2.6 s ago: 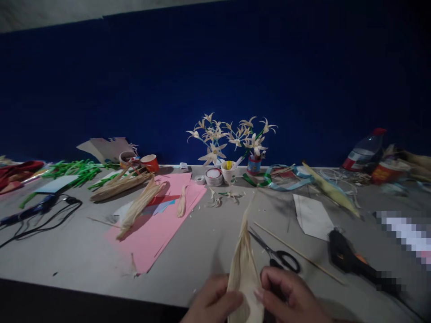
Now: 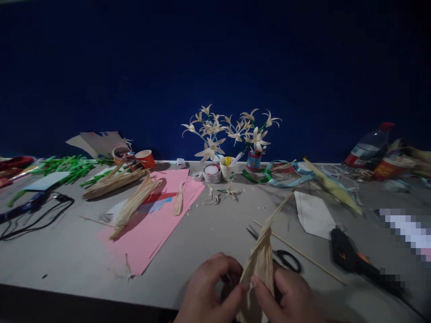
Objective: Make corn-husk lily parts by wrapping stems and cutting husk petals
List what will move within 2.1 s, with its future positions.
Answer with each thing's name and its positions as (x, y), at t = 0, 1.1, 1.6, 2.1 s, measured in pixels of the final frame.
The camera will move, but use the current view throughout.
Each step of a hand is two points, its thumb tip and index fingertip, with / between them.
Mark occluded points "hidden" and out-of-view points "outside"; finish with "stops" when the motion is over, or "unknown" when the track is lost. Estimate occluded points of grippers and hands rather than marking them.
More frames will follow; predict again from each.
left hand: (240, 279)/(241, 284) (233, 278)/(235, 289) stops

